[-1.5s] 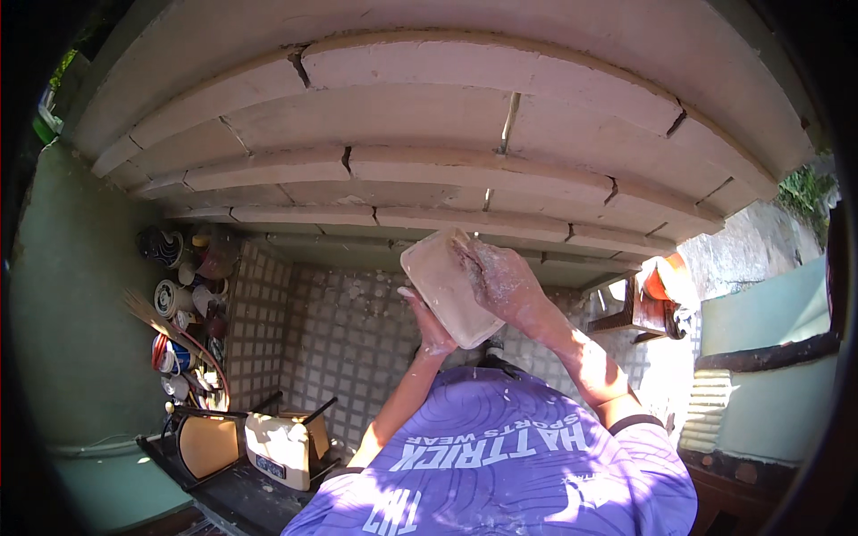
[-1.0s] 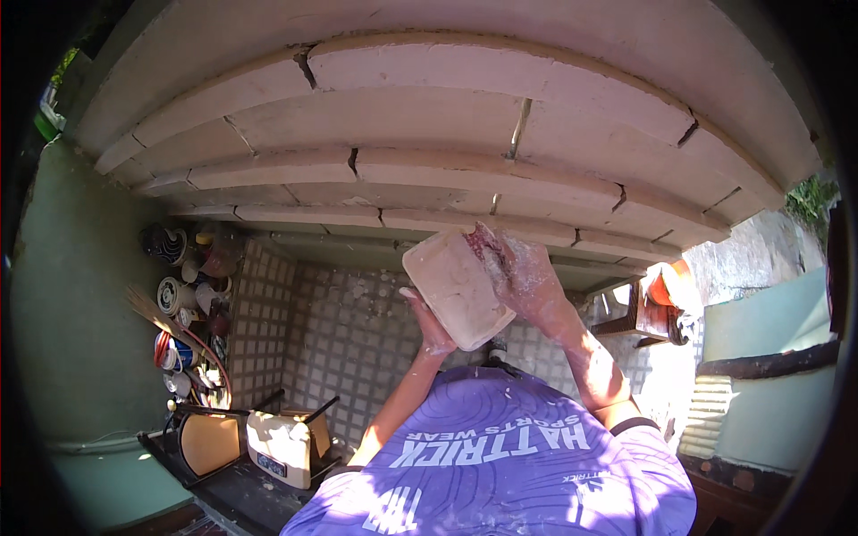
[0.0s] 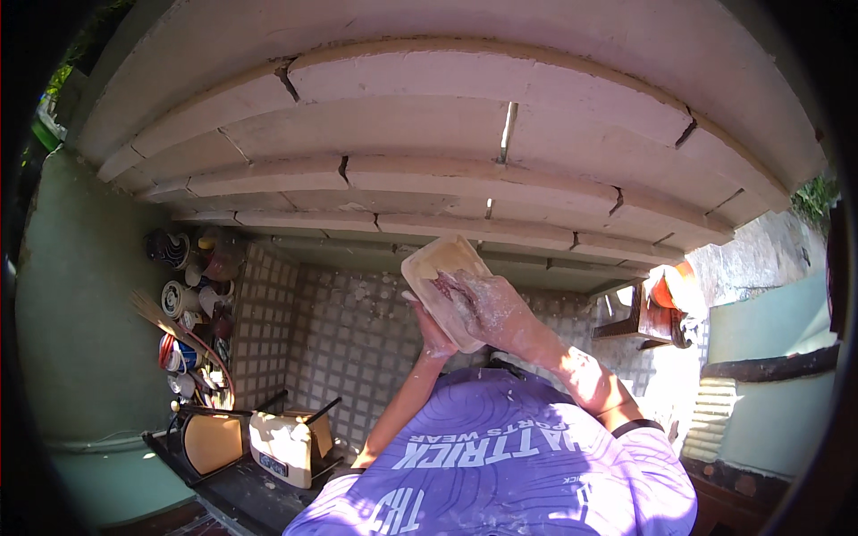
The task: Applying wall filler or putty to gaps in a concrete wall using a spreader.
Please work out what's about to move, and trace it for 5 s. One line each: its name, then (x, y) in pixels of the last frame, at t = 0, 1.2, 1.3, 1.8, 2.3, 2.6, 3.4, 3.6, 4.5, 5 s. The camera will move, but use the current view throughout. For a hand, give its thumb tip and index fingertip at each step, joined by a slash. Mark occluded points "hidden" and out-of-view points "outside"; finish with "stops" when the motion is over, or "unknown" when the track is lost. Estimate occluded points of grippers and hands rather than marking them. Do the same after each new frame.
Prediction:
rectangular plastic putty tub: (449, 291) (438, 296) (442, 296) (442, 299) (444, 300) (437, 297) (455, 301) (458, 295) (476, 292) (461, 292)
red putty spreader: (449, 291) (455, 271) (466, 262) (470, 265) (463, 265) (430, 301) (479, 264) (455, 296) (481, 281) (478, 286)
left hand: (401, 293)/(435, 266) (386, 301)/(422, 269) (385, 301)/(421, 269) (386, 306)/(422, 269) (386, 308)/(425, 271) (385, 306)/(420, 271) (400, 302)/(440, 273) (407, 299)/(441, 271) (432, 298)/(457, 271) (417, 297)/(451, 269)
right hand: (459, 308)/(447, 278) (464, 286)/(455, 261) (470, 279)/(460, 254) (480, 285)/(466, 252) (469, 279)/(457, 248) (444, 313)/(428, 286) (483, 285)/(476, 260) (465, 313)/(458, 279) (493, 299)/(485, 274) (483, 306)/(477, 284)

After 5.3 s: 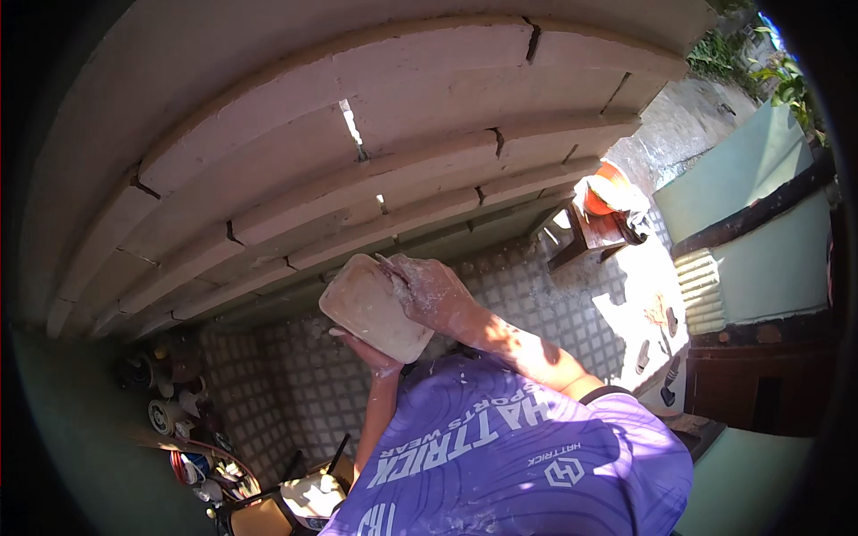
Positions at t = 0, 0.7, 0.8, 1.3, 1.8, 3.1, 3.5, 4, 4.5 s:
rectangular plastic putty tub: (375, 310) (368, 337) (371, 339) (394, 353) (477, 362) (393, 373) (367, 347) (345, 328) (340, 294)
red putty spreader: (393, 273) (365, 345) (360, 357) (403, 364) (504, 342) (392, 377) (357, 355) (329, 326) (324, 265)
left hand: (328, 332)/(354, 286) (322, 359)/(348, 318) (325, 360)/(351, 323) (349, 377)/(371, 333) (431, 385)/(456, 335) (347, 394)/(375, 347) (317, 364)/(352, 325) (299, 347)/(328, 308) (291, 307)/(326, 273)
right hand: (396, 295)/(382, 270) (368, 366)/(357, 338) (364, 376)/(351, 348) (407, 380)/(393, 355) (517, 371)/(500, 346) (411, 388)/(395, 370) (373, 373)/(363, 349) (342, 341)/(334, 318) (340, 280)/(327, 254)

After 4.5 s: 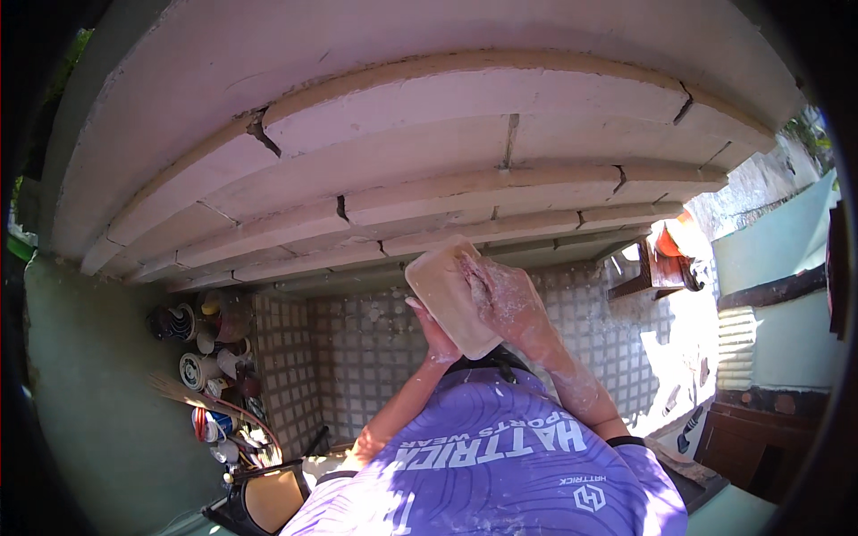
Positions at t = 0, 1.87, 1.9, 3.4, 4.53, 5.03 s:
rectangular plastic putty tub: (456, 296) (482, 293) (484, 295) (431, 319) (440, 314) (445, 310)
red putty spreader: (471, 271) (526, 308) (533, 313) (558, 230) (570, 208) (540, 219)
left hand: (405, 301)/(440, 271) (444, 257)/(485, 262) (448, 257)/(488, 261) (416, 294)/(445, 318) (436, 291)/(450, 300) (437, 285)/(459, 294)
right hand: (486, 289)/(475, 260) (525, 326)/(539, 319) (529, 326)/(541, 319) (558, 231)/(554, 232) (560, 211)/(561, 214) (527, 222)/(534, 219)

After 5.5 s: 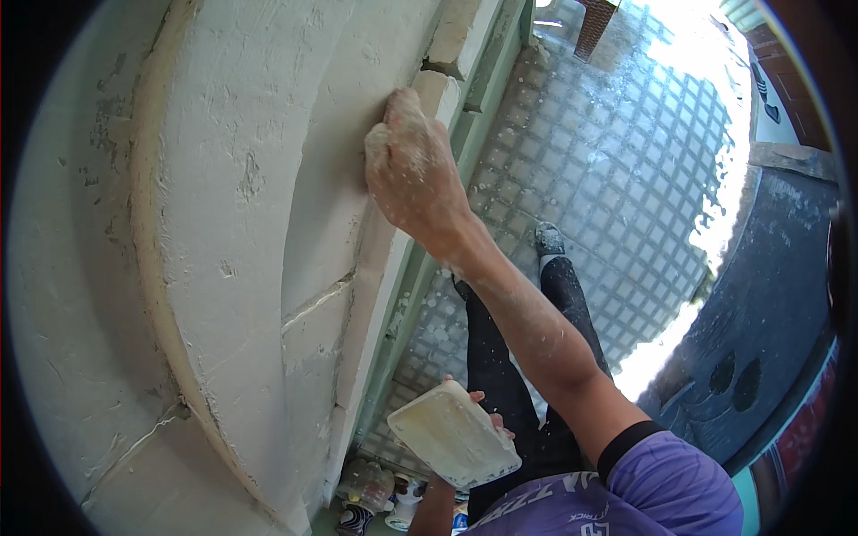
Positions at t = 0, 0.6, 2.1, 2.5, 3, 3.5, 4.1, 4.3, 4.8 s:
rectangular plastic putty tub: (453, 433) (457, 428) (447, 432) (443, 431) (469, 448) (460, 424) (432, 467) (419, 489) (401, 514)
red putty spreader: (391, 107) (394, 148) (438, 96) outside (440, 283) (502, 529) outside outside outside
left hand: (407, 423)/(454, 384) (416, 422)/(451, 378) (402, 429)/(438, 380) (394, 437)/(445, 380) (405, 461)/(472, 393) (388, 461)/(414, 390) (369, 488)/(389, 436) (360, 507)/(377, 454) (352, 518)/(367, 484)
right hand: (391, 148)/(399, 146) (401, 205)/(402, 191) (411, 126)/(418, 121) (451, 37)/(445, 24) (480, 321)/(457, 293) (547, 535)/(536, 510) outside outside outside

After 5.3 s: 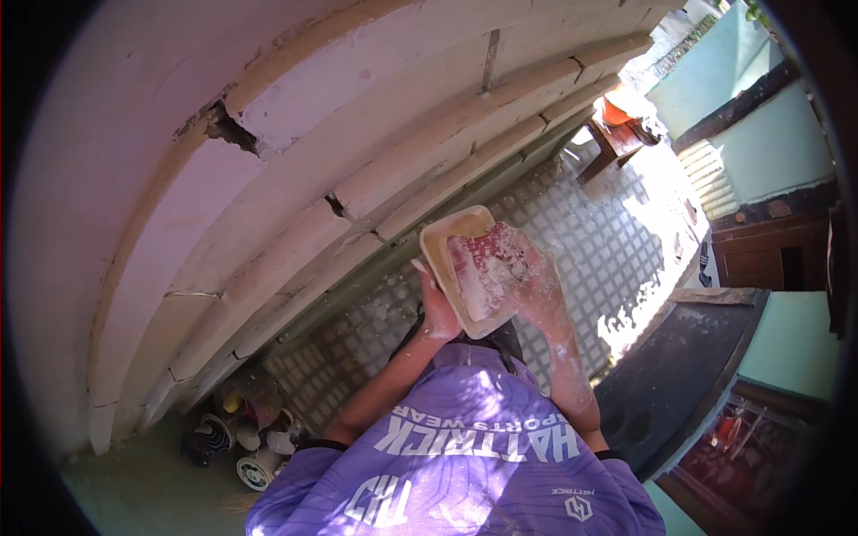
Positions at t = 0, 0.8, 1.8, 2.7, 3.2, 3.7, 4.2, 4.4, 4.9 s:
rectangular plastic putty tub: (466, 271) (477, 305) (420, 330) (384, 337) (381, 343) (382, 341) (381, 342) (382, 341) (378, 348)
red putty spreader: (483, 268) (527, 289) (476, 215) (468, 152) (427, 179) (408, 191) (452, 152) (418, 182) (410, 185)
left hand: (410, 262)/(456, 239) (425, 295)/(472, 271) (394, 311)/(431, 312) (358, 317)/(405, 326) (350, 321)/(400, 332) stops
right hand: (495, 266)/(495, 233) (543, 288)/(539, 264) (479, 237)/(483, 222) (452, 179)/(466, 160) (422, 206)/(432, 183) (408, 219)/(415, 191) (438, 170)/(445, 150) (422, 207)/(428, 184) (404, 208)/(408, 187)

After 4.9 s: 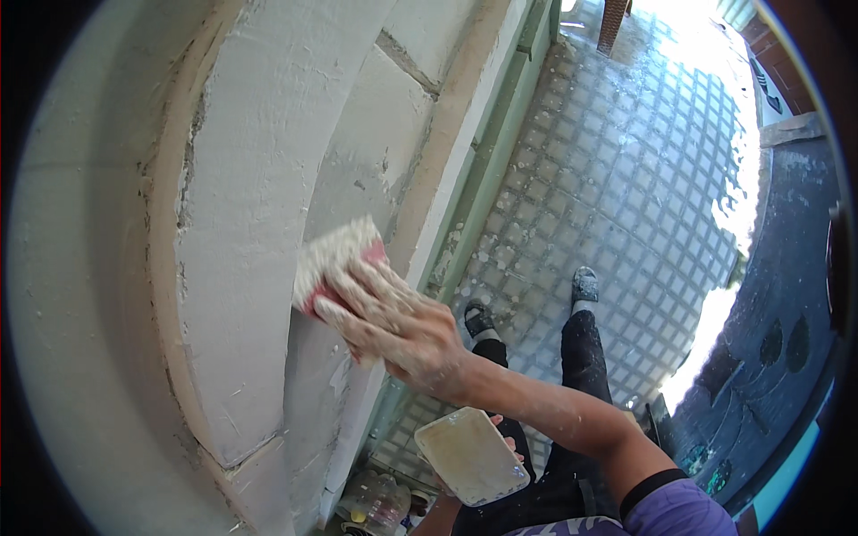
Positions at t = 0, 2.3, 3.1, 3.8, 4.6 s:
rectangular plastic putty tub: (472, 456) (469, 437) (520, 369) (584, 399) (594, 417)
red putty spreader: (341, 265) (365, 202) (549, 415) (605, 529) (608, 512)
left hand: (428, 443)/(490, 419) (410, 444)/(483, 398) (456, 376)/(499, 339) (477, 430)/(557, 360) (473, 457)/(560, 362)
right hand: (365, 310)/(331, 283) (412, 250)/(400, 195) (581, 403)/(576, 353) (646, 521)/(657, 487) (624, 515)/(616, 488)

